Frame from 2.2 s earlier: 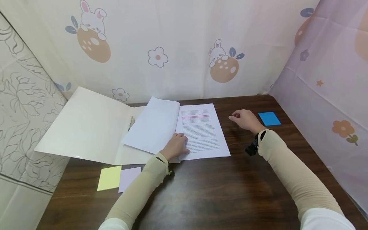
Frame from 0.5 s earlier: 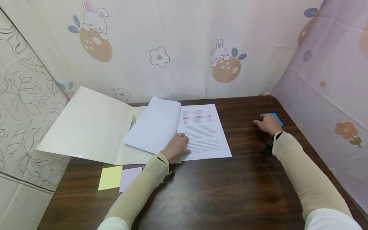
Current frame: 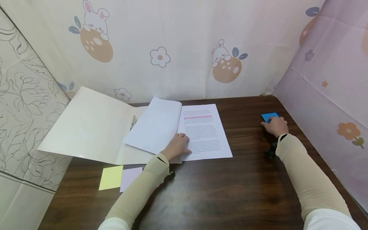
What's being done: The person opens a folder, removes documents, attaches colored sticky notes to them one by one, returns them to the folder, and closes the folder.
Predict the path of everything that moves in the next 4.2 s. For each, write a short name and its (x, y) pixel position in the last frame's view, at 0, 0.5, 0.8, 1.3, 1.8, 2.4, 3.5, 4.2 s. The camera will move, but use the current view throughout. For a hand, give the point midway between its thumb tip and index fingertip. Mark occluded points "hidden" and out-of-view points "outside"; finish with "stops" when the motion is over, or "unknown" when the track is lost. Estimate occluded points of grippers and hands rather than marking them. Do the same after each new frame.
blue sticky note pad: (270, 118) (271, 118) (271, 118) (271, 118) (270, 120) (271, 121) (266, 119) (263, 119)
right hand: (274, 121) (279, 123) (281, 125) (282, 122) (280, 126) (282, 126) (282, 118) (278, 118)

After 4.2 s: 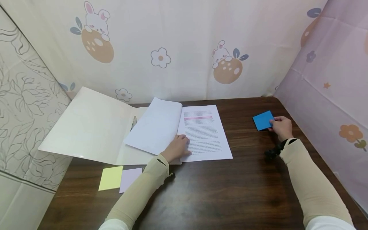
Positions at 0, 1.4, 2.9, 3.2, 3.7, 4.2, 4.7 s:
blue sticky note pad: (263, 121) (249, 117) (234, 118) (229, 121) (222, 124) (218, 126) (212, 129)
left hand: (195, 148) (196, 148) (198, 146) (198, 146) (200, 145) (204, 140) (203, 133)
right hand: (279, 119) (262, 117) (248, 116) (243, 118) (236, 122) (232, 125) (226, 128)

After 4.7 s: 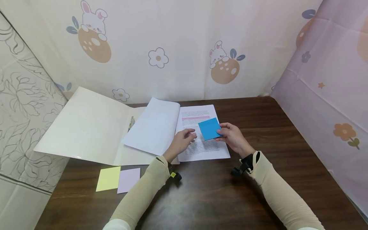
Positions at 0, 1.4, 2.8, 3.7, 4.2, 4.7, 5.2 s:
blue sticky note pad: (210, 129) (204, 134) (201, 140) (202, 145) (203, 146) (201, 142) (194, 139)
single blue sticky note: hidden hidden (203, 136) (204, 134) (206, 134) (213, 122) (218, 121)
left hand: (201, 133) (201, 133) (201, 135) (201, 136) (202, 141) (199, 139) (192, 136)
right hand: (224, 128) (217, 134) (209, 139) (213, 138) (214, 138) (223, 125) (226, 125)

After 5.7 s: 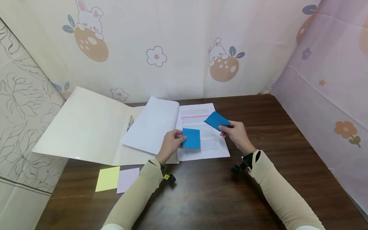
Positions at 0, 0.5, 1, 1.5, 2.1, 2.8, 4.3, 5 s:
blue sticky note pad: (191, 139) (190, 140) (188, 143) (187, 146) (184, 150) (179, 155) (172, 166) (167, 166)
single blue sticky note: (217, 121) (217, 122) (217, 123) (217, 124) (218, 124) (218, 126) (217, 129) (215, 132)
left hand: (190, 136) (189, 135) (189, 137) (189, 142) (186, 146) (181, 150) (173, 164) (167, 165)
right hand: (226, 126) (226, 127) (226, 128) (226, 128) (227, 129) (227, 130) (225, 134) (224, 136)

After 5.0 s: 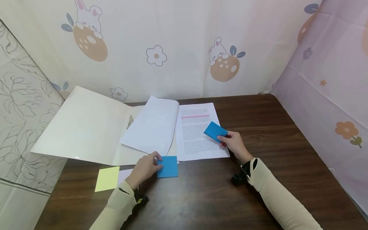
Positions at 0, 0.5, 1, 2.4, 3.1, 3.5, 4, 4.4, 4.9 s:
blue sticky note pad: (167, 167) (166, 167) (162, 170) (153, 176) stops
left hand: (167, 165) (164, 165) (159, 170) (150, 172) (152, 170) (153, 167) (155, 164) (155, 158) (155, 157)

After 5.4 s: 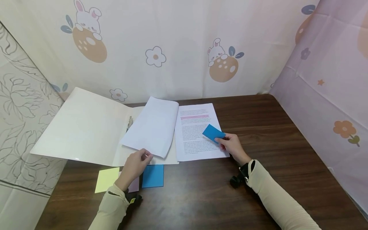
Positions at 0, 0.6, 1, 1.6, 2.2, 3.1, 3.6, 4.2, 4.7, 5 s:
single blue sticky note: (213, 134) (213, 135) (213, 135) (211, 134) (206, 138) (199, 140) (200, 140) (197, 141) (198, 141) (199, 136)
left hand: (156, 158) (158, 159) (159, 159) (168, 151) (181, 146) (195, 144) (199, 144) (197, 141) (198, 139) (199, 135)
right hand: (224, 141) (223, 142) (222, 143) (219, 142) (216, 141) (211, 141) (209, 142) (207, 143) (208, 138) (209, 133)

